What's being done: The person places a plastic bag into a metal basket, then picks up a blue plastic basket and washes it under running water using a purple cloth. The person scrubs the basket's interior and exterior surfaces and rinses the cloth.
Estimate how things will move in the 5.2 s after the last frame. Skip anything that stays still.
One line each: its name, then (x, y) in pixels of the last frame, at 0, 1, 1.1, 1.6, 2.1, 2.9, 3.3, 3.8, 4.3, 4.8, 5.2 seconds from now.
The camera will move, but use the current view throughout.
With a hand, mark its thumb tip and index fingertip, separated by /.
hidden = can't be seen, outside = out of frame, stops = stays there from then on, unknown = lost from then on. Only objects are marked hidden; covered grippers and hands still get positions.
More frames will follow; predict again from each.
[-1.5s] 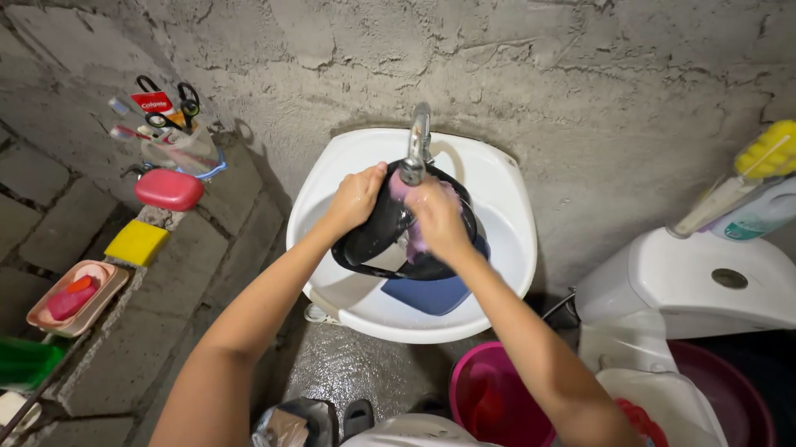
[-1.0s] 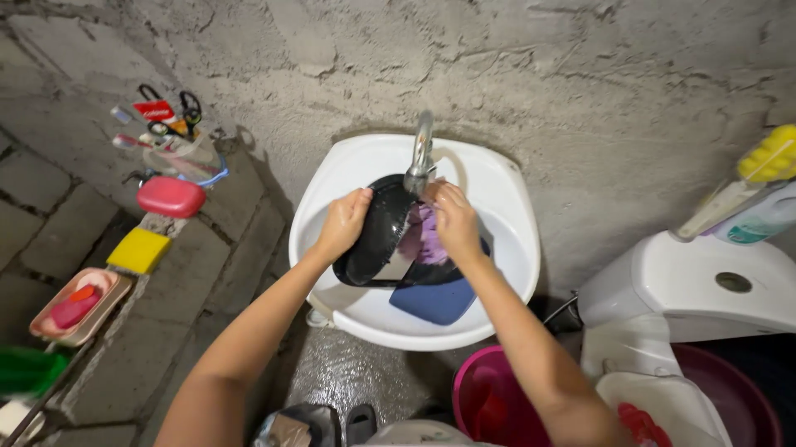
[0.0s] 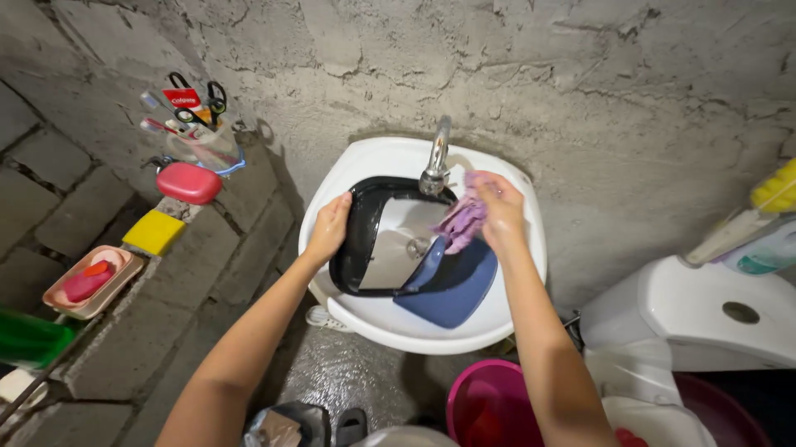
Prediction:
black plastic bin lid frame: (388, 236) (395, 238) (391, 229) (388, 250) (385, 246) (389, 246) (384, 248) (386, 244) (387, 242) (391, 246) (385, 261)
purple cloth: (465, 216) (440, 197) (464, 187) (438, 231) (422, 223) (456, 242) (463, 257) (440, 231) (438, 217) (452, 217) (431, 224)
left hand: (347, 195)/(357, 208) (402, 188)/(386, 194) (386, 181)/(366, 198) (384, 213)/(372, 223) (373, 204)/(366, 220) (370, 208)/(361, 226) (385, 211)/(367, 226) (362, 204)/(358, 228) (350, 206)/(350, 230) (363, 213)/(361, 234) (357, 227)/(352, 244)
right hand: (477, 184)/(477, 177) (454, 155)/(445, 142) (489, 157)/(498, 149) (401, 221)/(403, 214) (391, 217)/(394, 210) (405, 213)/(409, 208) (410, 217)/(430, 212) (434, 220)/(438, 220) (436, 207)/(443, 210) (452, 208)/(459, 212) (437, 217)/(436, 217)

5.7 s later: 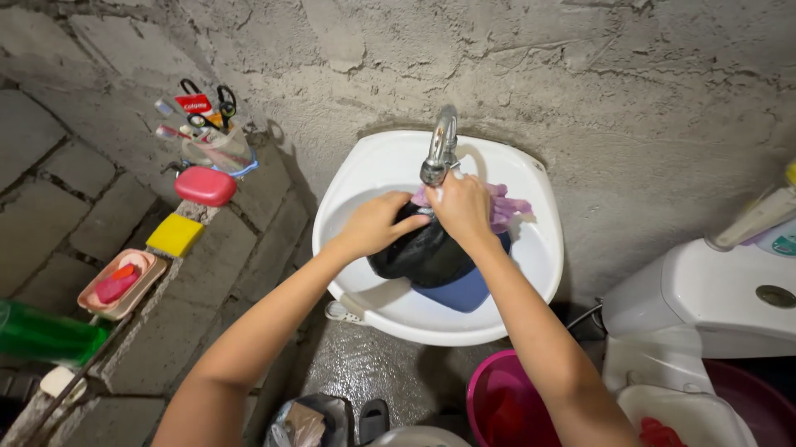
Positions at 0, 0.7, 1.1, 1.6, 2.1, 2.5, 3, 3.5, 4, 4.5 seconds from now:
black plastic bin lid frame: (418, 246) (420, 236) (423, 243) (419, 241) (427, 236) (437, 244) (439, 259) (441, 259) (437, 258) (435, 246)
purple cloth: (495, 206) (471, 200) (395, 206) (428, 251) (407, 285) (399, 305) (500, 247) (389, 268) (381, 268) (382, 234)
left hand: (421, 219)/(406, 208) (399, 200)/(385, 214) (379, 194)/(383, 208) (392, 200)/(381, 218) (388, 197)/(377, 217) (402, 224)/(385, 236) (385, 276)/(385, 272) (379, 234)/(387, 233) (370, 223)/(379, 227) (365, 217)/(375, 226)
right hand: (431, 187)/(442, 182) (481, 165)/(491, 164) (401, 216)/(394, 199) (456, 209)/(444, 207) (384, 259)/(391, 248) (385, 310)/(392, 282) (493, 224)/(490, 208) (384, 252)/(379, 241) (379, 255)/(391, 252) (374, 221)/(390, 224)

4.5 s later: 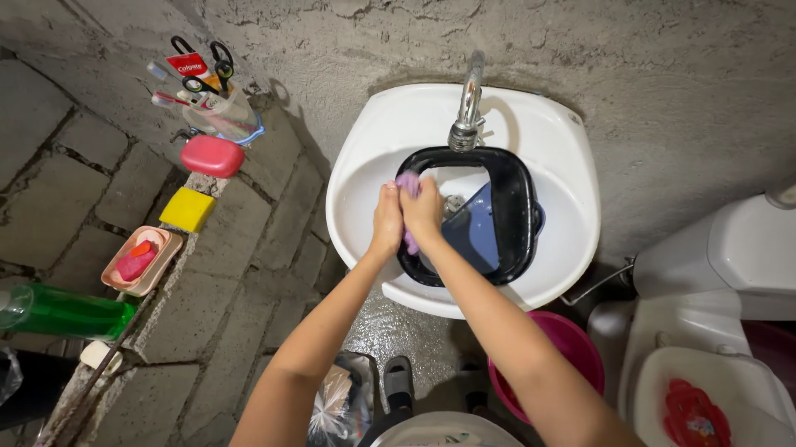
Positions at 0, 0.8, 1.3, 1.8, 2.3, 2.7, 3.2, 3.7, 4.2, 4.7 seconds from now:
black plastic bin lid frame: (468, 216) (461, 214) (468, 215) (447, 221) (444, 216) (441, 217) (437, 219) (432, 225) stops
purple cloth: (409, 204) (465, 165) (526, 172) (488, 207) (489, 217) (471, 235) (439, 269) (446, 274) (450, 277) (436, 277)
left hand: (390, 187)/(401, 196) (407, 204)/(399, 199) (412, 200)/(402, 194) (401, 195)/(393, 187) (392, 198)/(385, 188) (388, 200)/(382, 189) (384, 206)/(372, 192) stops
right hand: (400, 190)/(417, 193) (498, 140)/(497, 144) (537, 149)/(546, 142) (504, 202)/(502, 185) (493, 188)/(508, 177) (468, 241)/(492, 227) (439, 261)/(467, 256) (467, 262)/(477, 246) (414, 302)/(413, 296) (402, 291)/(402, 281)

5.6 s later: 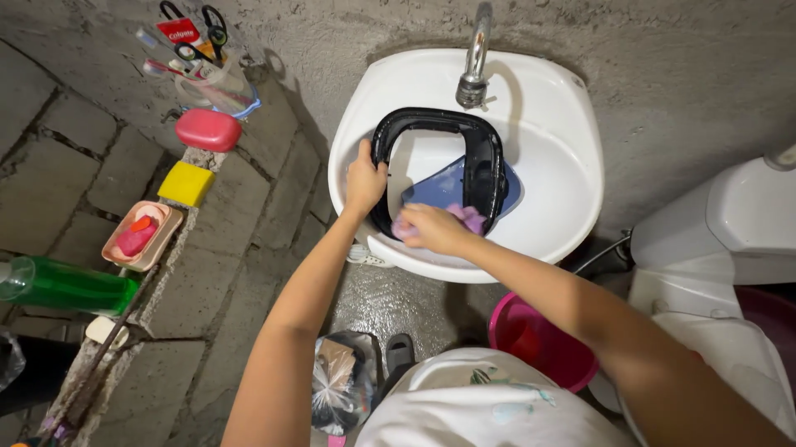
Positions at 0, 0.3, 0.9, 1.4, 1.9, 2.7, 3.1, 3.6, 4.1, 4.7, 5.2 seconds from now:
black plastic bin lid frame: (438, 174) (433, 176) (436, 177) (441, 175) (442, 183) (450, 186) (443, 182) stops
purple cloth: (450, 220) (440, 225) (452, 221) (448, 217) (396, 197) (425, 151) (472, 146) (469, 169) (449, 219) (450, 199) (445, 212)
left hand: (380, 161)/(372, 148) (377, 162)/(369, 147) (378, 164)/(370, 149) (386, 160)/(373, 155) (372, 142)/(377, 154) (393, 159)/(384, 163) (387, 167)/(380, 161) (388, 166)/(382, 157) (386, 165)/(378, 154) (385, 171)/(378, 160) (384, 166)/(375, 154)
right hand: (408, 241)/(407, 226) (441, 242)/(444, 234) (409, 239)/(417, 233) (382, 222)/(397, 218) (400, 188)/(395, 185) (432, 139)/(432, 134) (461, 175)/(467, 164) (454, 185)/(464, 170) (460, 233)/(461, 238) (449, 216)/(458, 198) (445, 227)/(455, 222)

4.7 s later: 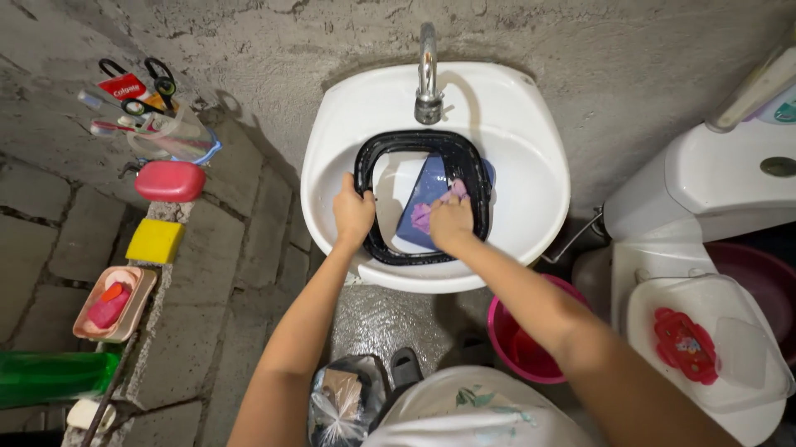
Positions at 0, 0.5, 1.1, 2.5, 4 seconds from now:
black plastic bin lid frame: (422, 197) (418, 194) (417, 194) (420, 190) (457, 175)
purple cloth: (435, 209) (432, 223) (423, 236) (496, 138) (415, 174)
blue plastic lid flap: (433, 199) (433, 199) (433, 199) (482, 169) (467, 151)
left hand: (366, 192)/(357, 182) (364, 188)/(353, 178) (360, 186)/(349, 177) (332, 157)/(330, 124) (421, 169)/(425, 162)
right hand: (437, 225)/(443, 206) (435, 239)/(444, 232) (432, 239)/(431, 220) (484, 144)/(501, 128) (409, 164)/(412, 157)

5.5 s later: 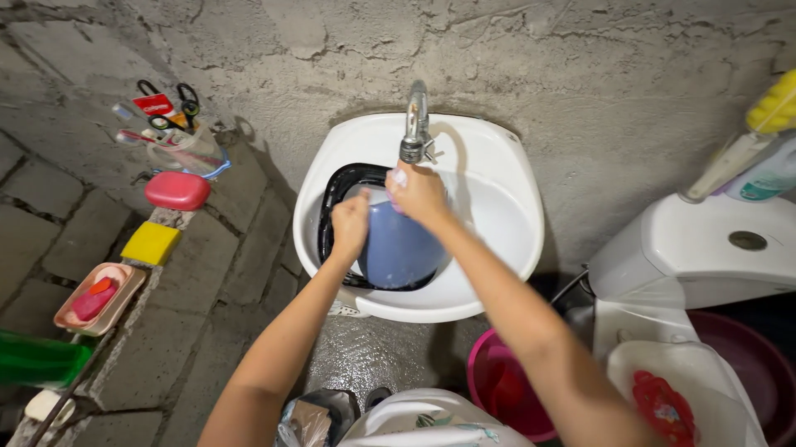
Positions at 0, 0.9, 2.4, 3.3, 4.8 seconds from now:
purple cloth: (397, 181) (447, 208) (434, 191) hidden (369, 201)
blue plastic lid flap: (400, 241) (402, 244) (419, 238) (421, 230) (410, 220)
left hand: (367, 196)/(367, 220) (344, 216)/(355, 224) (411, 226)/(415, 219) (374, 210)/(393, 211) (347, 198)/(369, 203)
right hand: (389, 174)/(395, 183) (430, 177)/(429, 185) (428, 167)/(424, 181) (386, 216)/(391, 190) (357, 229)/(355, 217)

